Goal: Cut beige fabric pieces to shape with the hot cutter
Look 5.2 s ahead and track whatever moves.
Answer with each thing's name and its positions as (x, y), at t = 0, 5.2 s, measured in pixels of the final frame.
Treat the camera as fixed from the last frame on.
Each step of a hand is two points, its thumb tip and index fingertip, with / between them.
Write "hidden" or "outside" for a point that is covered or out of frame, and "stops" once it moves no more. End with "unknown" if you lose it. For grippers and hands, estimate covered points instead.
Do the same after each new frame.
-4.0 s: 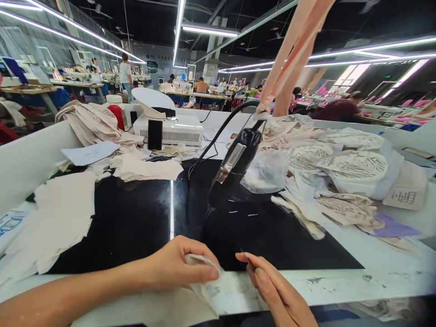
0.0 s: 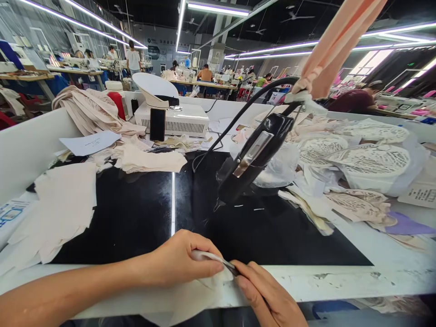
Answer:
left hand: (222, 267)/(224, 270) (239, 281)/(221, 262)

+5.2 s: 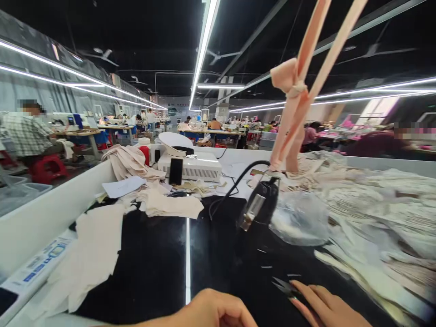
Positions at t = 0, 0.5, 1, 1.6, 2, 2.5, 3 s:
beige fabric piece: hidden (213, 295) (171, 288) (165, 257) (161, 258) (167, 252) (169, 202)
left hand: outside (221, 290)/(208, 272) (172, 266)/(166, 254) (156, 250)/(149, 245) (156, 246)/(154, 239) (152, 228)/(147, 230) (154, 197)/(152, 199)

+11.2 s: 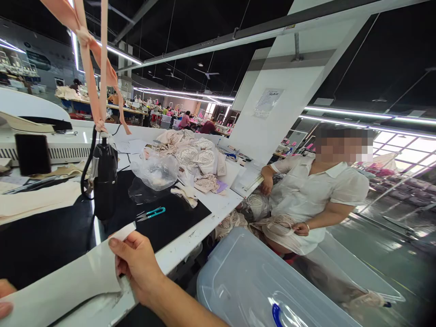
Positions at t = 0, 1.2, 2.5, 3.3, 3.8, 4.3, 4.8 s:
black hot cutter: (105, 180) (105, 180) (123, 175) (91, 175) (86, 176) stops
white curved pattern template: (68, 283) (23, 234) (33, 295) (22, 306) (17, 306) (25, 307) (18, 310)
right hand: (108, 239)/(111, 243) (74, 225)/(69, 228) (105, 188)/(122, 179) (79, 180)/(97, 171) (75, 181)/(92, 171) (73, 184)/(90, 173) (74, 184)/(89, 178)

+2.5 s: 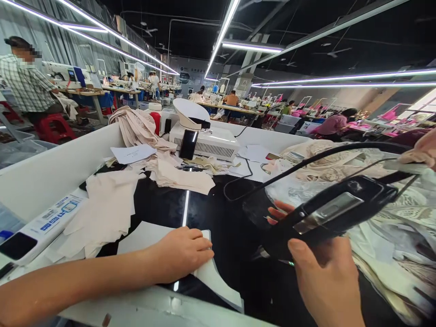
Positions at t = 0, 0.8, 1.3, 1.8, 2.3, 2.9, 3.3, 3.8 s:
black hot cutter: (324, 216) (270, 195) stops
left hand: (198, 253)/(206, 257) (216, 263)/(213, 260) (216, 260)/(214, 259) (214, 267)/(215, 259) (214, 264)/(215, 257) (214, 267)/(213, 255) stops
right hand: (281, 218)/(291, 210) (252, 194)/(260, 186) (252, 195)/(257, 185) (247, 196)/(255, 187) (248, 196)/(253, 192) (248, 196)/(254, 193) (249, 195)/(256, 190) (248, 196)/(254, 189)

